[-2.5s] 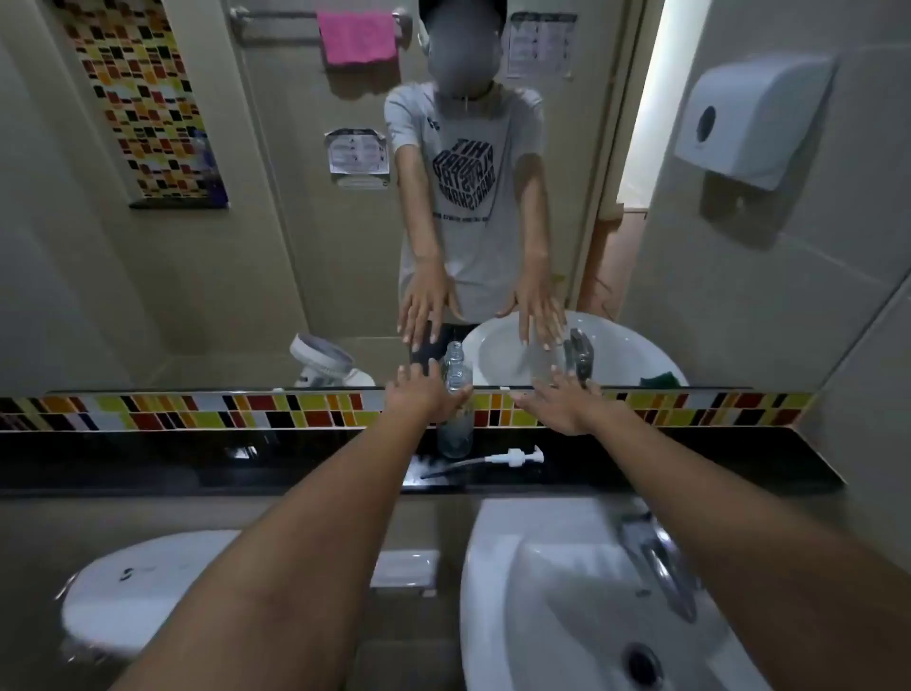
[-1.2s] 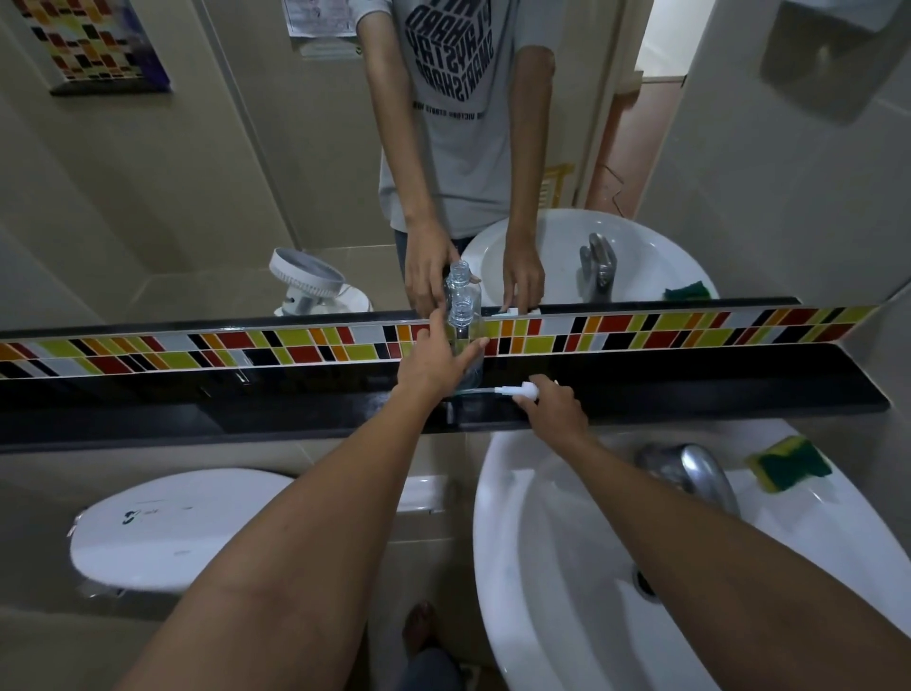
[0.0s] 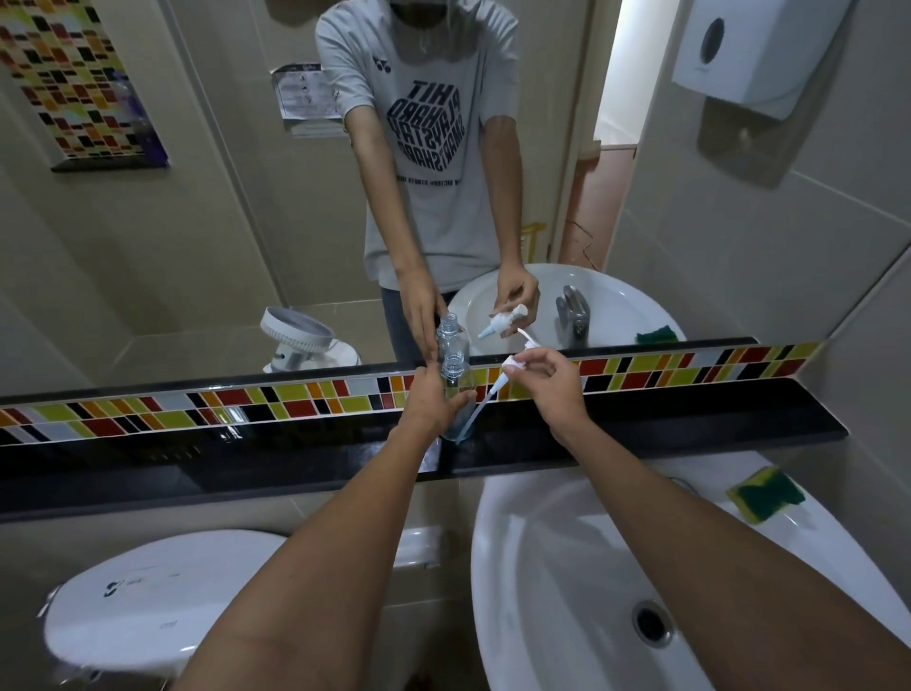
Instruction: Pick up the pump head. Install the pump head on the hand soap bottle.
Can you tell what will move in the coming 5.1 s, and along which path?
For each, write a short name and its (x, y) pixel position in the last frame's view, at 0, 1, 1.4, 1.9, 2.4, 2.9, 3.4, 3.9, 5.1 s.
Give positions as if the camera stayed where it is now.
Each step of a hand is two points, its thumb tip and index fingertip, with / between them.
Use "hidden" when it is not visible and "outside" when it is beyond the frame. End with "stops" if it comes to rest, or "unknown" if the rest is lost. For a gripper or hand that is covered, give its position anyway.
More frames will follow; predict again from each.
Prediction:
white pump head with tube: (510, 368) (497, 248) (477, 250) (472, 276) (458, 340) (456, 351) stops
left hand: (473, 393)/(447, 364) (476, 403)/(454, 377) stops
right hand: (507, 373)/(517, 367) (490, 264)/(504, 241) (475, 267)/(486, 243) (469, 296)/(476, 271) (464, 358)/(465, 332) (447, 369)/(458, 346) (446, 369)/(450, 350) (451, 371)/(457, 346) (455, 368)/(462, 348)

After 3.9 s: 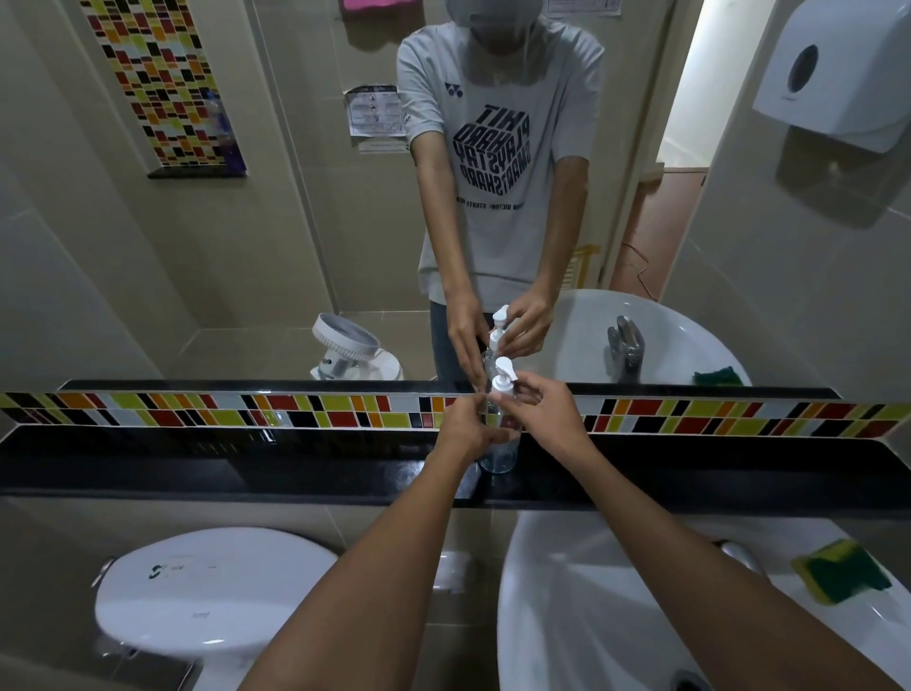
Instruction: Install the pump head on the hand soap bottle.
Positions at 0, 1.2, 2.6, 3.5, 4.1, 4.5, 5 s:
right hand: (493, 397)/(501, 372) (497, 394)/(506, 374) (492, 398)/(504, 374) (490, 400)/(499, 371) (492, 397)/(503, 376) (487, 395)/(503, 377) (506, 358)/(503, 358)

